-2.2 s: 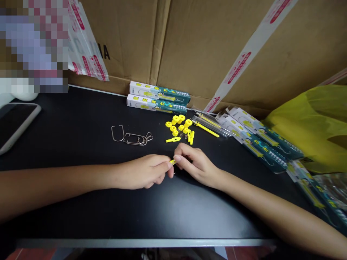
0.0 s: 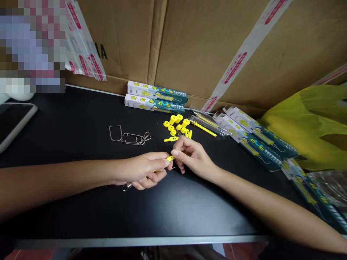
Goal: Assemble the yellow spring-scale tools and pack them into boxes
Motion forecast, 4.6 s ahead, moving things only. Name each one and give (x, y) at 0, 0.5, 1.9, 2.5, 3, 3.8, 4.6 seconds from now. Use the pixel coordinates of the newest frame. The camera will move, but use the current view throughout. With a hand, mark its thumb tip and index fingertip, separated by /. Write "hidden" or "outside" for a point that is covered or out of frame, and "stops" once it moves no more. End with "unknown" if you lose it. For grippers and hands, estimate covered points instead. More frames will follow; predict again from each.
yellow scale rod with spring and hook: (168, 160) (168, 165) (164, 161) (168, 159) (163, 166) (168, 143) (151, 159)
left hand: (173, 162)/(169, 171) (174, 168)/(166, 175) (166, 164)/(166, 171) (174, 159)/(182, 141) (177, 147)/(175, 137) (174, 134)/(171, 127) (167, 137)/(172, 144)
right hand: (172, 152)/(179, 155) (176, 168)/(177, 165) (166, 160)/(176, 162) (176, 162)/(181, 160) (171, 163)/(173, 165) (168, 160)/(168, 160) (198, 130)/(193, 128)

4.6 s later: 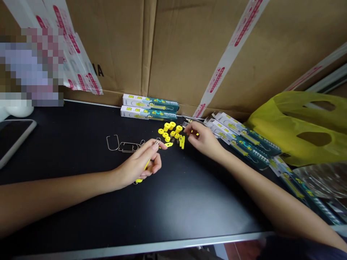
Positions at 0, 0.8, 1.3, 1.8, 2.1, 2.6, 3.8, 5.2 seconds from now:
yellow scale rod with spring and hook: (147, 165) (147, 167) (138, 181) (136, 183) (135, 184) stops
flat yellow stem with eyelet: (183, 142) (181, 147) (172, 152) (172, 156) (172, 156) (176, 159) (171, 158) (171, 155)
left hand: (160, 144)/(166, 150) (161, 149)/(158, 162) (165, 156)/(158, 164) (166, 158)/(156, 165) stops
right hand: (190, 136)/(185, 134) (180, 145)/(185, 142) (171, 155)/(174, 151) (169, 159)/(174, 160) (169, 159)/(175, 159) (171, 160)/(173, 160) (167, 162)/(172, 162) (167, 159)/(174, 159)

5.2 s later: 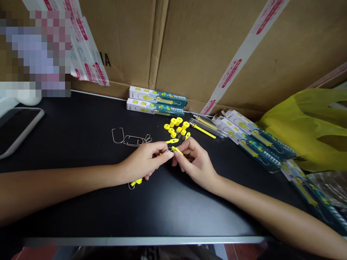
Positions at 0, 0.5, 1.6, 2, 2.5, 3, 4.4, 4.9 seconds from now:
yellow scale rod with spring and hook: (139, 180) (139, 181) (146, 168) (145, 168) (146, 166) (147, 164) (149, 162) (158, 157)
flat yellow stem with eyelet: (177, 151) (177, 153) (179, 152) (179, 154) (173, 152) (177, 143) (183, 142) (181, 144)
clear plastic tube: (209, 123) (209, 123) (209, 123) (209, 123) (207, 123) (206, 123) (205, 128) (193, 136)
left hand: (173, 154)/(162, 162) (173, 154)/(162, 162) (170, 148)/(163, 161) (171, 149)/(162, 165) (173, 147)/(164, 161) (172, 146)/(169, 157) (165, 156)/(173, 147) (167, 160)/(176, 129)
right hand: (173, 155)/(180, 156) (174, 158)/(179, 159) (175, 157)/(179, 155) (176, 158)/(176, 157) (192, 131)/(191, 130) (209, 129)/(209, 127) (196, 135)/(198, 128) (190, 137)/(186, 134)

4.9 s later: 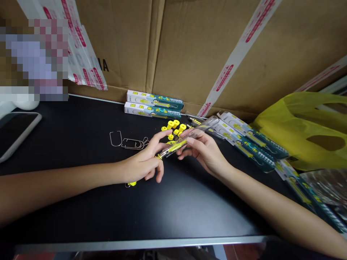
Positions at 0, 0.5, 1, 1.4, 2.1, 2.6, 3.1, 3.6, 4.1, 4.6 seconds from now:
yellow scale rod with spring and hook: (156, 159) (157, 159) (163, 158) (164, 161) (179, 141) (180, 142) (184, 142) (184, 142) (184, 144) (185, 145)
flat yellow stem with eyelet: (177, 146) (184, 148) (191, 143) (197, 133) (214, 118) (212, 118) (219, 116) (222, 118) (219, 120) (219, 121)
clear plastic tube: (189, 138) (192, 143) (199, 138) (203, 128) (218, 114) (218, 114) (210, 124) (206, 129) (201, 133) (201, 134)
left hand: (164, 162)/(172, 131) (168, 165)/(172, 126) (170, 161)/(172, 129) (171, 154)/(171, 141) (171, 157)/(169, 163) (170, 156)/(168, 165) (173, 155)/(168, 164) (173, 156)/(168, 164) (175, 157)/(166, 167) (175, 160)/(169, 169)
right hand: (185, 139)/(182, 136) (174, 157)/(169, 149) (177, 152)/(176, 148) (184, 142)/(183, 138) (199, 123)/(200, 123) (198, 124)/(199, 125) (188, 141)/(184, 138) (185, 145)/(181, 141) (182, 149)/(177, 145) (181, 152)/(176, 146)

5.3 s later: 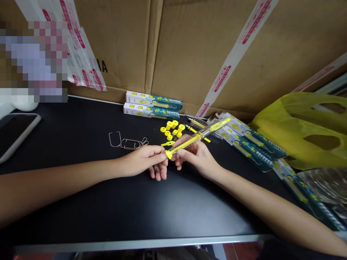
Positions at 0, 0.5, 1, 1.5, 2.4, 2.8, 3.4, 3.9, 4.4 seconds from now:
yellow scale rod with spring and hook: (183, 146) (177, 148) (166, 132) (167, 135) (156, 129) (158, 130) (162, 132) (170, 145) (168, 141)
flat yellow stem with eyelet: (219, 125) (218, 133) (209, 109) (213, 128) (190, 126) (191, 127) (196, 127) (196, 127) (193, 129)
clear plastic tube: (198, 136) (194, 141) (183, 123) (185, 131) (172, 127) (173, 128) (177, 129) (183, 136) (180, 135)
left hand: (172, 156)/(164, 165) (173, 155)/(165, 163) (157, 134)/(154, 148) (155, 134)/(149, 150) (145, 126)/(138, 140) (145, 127)/(139, 140) (151, 128)/(144, 144) (164, 150)/(165, 157) (163, 144)/(161, 150)
right hand: (176, 152)/(174, 148) (171, 156)/(169, 150) (185, 137)/(183, 135) (176, 142)/(177, 138) (202, 121)/(206, 124) (202, 122)/(206, 126) (206, 119)/(208, 125) (205, 121)/(203, 122) (204, 124)/(204, 126)

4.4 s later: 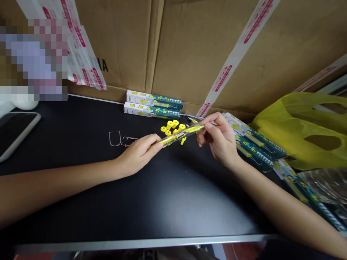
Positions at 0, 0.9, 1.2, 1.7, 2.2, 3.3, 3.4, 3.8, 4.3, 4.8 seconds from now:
yellow scale rod with spring and hook: (168, 141) (159, 136) (161, 136) (160, 134) (160, 134) (162, 136) (162, 136) (162, 136) (162, 137) (163, 138)
flat yellow stem with eyelet: (194, 129) (192, 125) (192, 125) (191, 122) (192, 123) (190, 127) (190, 127) (191, 126) (192, 128) (193, 130)
clear plastic tube: (181, 135) (174, 130) (174, 130) (173, 128) (175, 129) (176, 131) (176, 131) (176, 131) (177, 132) (178, 135)
round yellow end cap: hidden hidden hidden (206, 119) (208, 118) (204, 122) (204, 122) (204, 120) (206, 125) (206, 130)
left hand: (163, 143)/(161, 150) (159, 136)/(158, 142) (159, 136)/(157, 142) (158, 134)/(156, 141) (158, 135)/(156, 143) (160, 136)/(156, 144) (160, 136)/(156, 144) (160, 136)/(156, 144) (160, 137)/(157, 144) (161, 139)/(158, 145)
right hand: (205, 123)/(204, 126) (211, 119)/(203, 119) (187, 133)/(182, 127) (202, 120)/(203, 119) (209, 117)/(211, 116) (203, 124)/(204, 119) (204, 124)/(204, 118) (202, 124)/(204, 116) (205, 124)/(208, 125) (209, 120)/(210, 135)

